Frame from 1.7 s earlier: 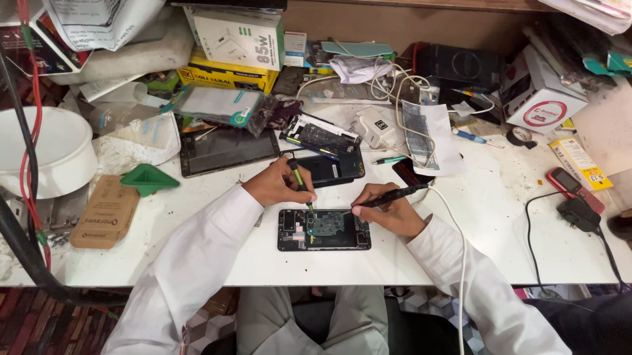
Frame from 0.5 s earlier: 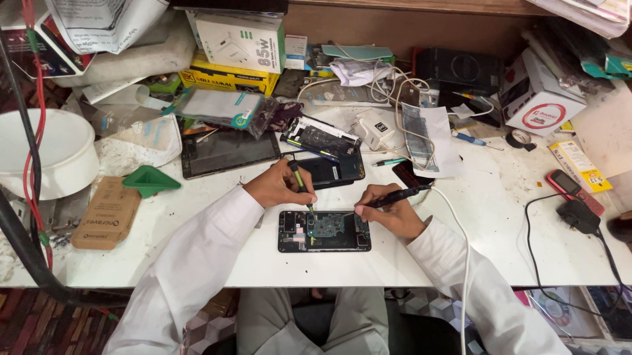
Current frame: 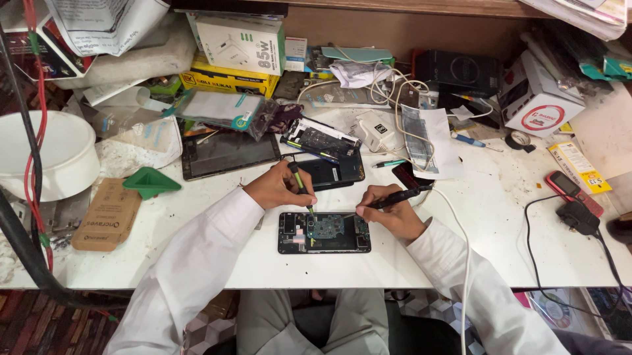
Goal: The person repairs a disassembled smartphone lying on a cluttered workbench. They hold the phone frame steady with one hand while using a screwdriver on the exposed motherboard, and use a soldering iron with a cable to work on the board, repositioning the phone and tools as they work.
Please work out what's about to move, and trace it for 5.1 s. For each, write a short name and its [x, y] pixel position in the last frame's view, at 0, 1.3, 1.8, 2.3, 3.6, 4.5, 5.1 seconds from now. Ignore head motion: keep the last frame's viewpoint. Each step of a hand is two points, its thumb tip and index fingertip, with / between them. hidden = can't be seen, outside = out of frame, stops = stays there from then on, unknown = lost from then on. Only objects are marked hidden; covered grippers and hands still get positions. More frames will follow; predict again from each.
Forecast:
black soldering iron with white cable: [390, 199] [389, 202] [388, 203] [388, 205] [383, 213] [383, 212] [387, 209]
right hand: [359, 210]/[367, 215] [357, 214]/[362, 216] [357, 216]/[361, 217] [357, 217]/[358, 217] [354, 224]/[356, 223] stops

